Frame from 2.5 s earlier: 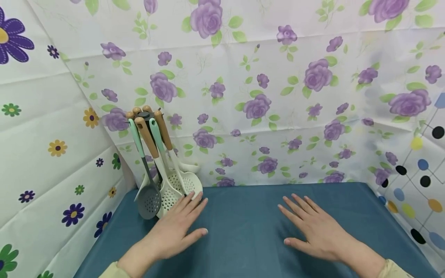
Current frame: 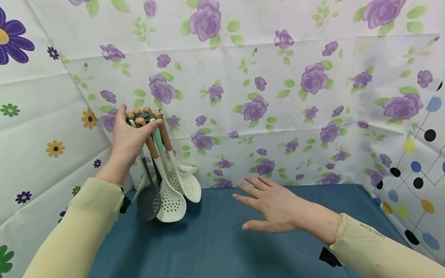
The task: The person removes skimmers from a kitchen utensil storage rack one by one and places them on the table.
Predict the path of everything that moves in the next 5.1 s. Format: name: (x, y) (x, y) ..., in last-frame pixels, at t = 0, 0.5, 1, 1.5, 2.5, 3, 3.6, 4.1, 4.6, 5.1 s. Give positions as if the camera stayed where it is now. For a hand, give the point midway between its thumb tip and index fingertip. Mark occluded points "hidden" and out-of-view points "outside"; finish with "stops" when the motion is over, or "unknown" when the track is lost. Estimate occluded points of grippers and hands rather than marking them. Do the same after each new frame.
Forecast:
black rotating utensil rack with hanging skimmers: (156, 167) (169, 166) (212, 171) (234, 175) (239, 176) stops
white skimmer with wooden handle: (175, 168) (189, 168) (231, 176) (251, 179) (255, 183) stops
white skimmer with wooden handle: (180, 165) (195, 168) (237, 175) (258, 180) (265, 187) stops
left hand: (139, 112) (155, 108) (200, 108) (227, 112) (231, 110) (238, 118) (238, 122) stops

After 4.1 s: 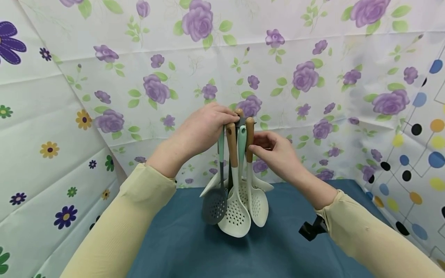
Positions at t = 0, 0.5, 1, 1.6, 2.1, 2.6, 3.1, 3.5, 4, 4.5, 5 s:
white skimmer with wooden handle: (250, 180) (249, 180) (249, 180) (249, 180) (249, 180) (255, 181) (255, 180) (261, 180) (271, 186) (281, 189) (288, 196)
right hand: (246, 141) (245, 140) (243, 139) (243, 139) (243, 138) (247, 138) (248, 137) (255, 138) (265, 142) (273, 144) (280, 149)

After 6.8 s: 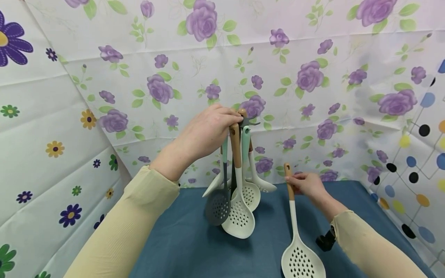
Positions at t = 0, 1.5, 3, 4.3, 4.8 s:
white skimmer with wooden handle: (294, 222) (286, 232) (280, 235) stops
right hand: (282, 177) (273, 196) (268, 202) stops

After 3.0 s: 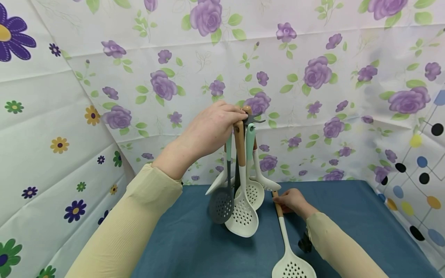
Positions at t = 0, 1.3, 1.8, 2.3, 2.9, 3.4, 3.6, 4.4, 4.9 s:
left hand: (238, 118) (238, 119) (238, 118) (238, 118) (240, 120) (247, 132) (251, 128) (250, 128) (247, 130)
right hand: (271, 201) (271, 201) (270, 202) (271, 202) (275, 200) (290, 192) (292, 185) (281, 160) (279, 158)

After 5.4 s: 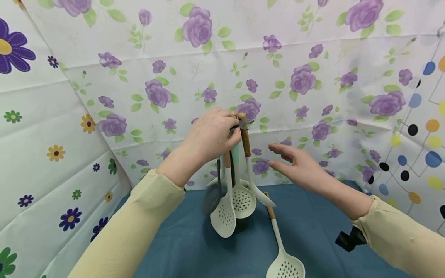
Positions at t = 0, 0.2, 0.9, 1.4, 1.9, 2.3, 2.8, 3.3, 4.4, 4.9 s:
right hand: (265, 153) (264, 151) (259, 145) (249, 143) (244, 142) (240, 143) (240, 141) (240, 140) (244, 137) (250, 138)

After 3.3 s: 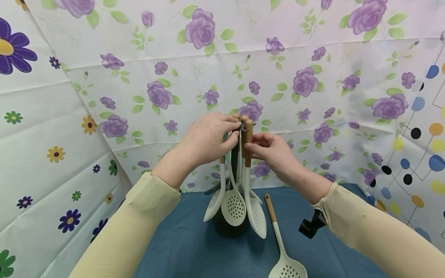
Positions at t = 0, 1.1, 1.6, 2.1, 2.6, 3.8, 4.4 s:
white skimmer with wooden handle: (248, 184) (251, 183) (258, 183) (267, 184) (274, 183) (290, 184) (300, 187)
right hand: (243, 142) (246, 139) (253, 140) (262, 140) (268, 135) (282, 140) (288, 143)

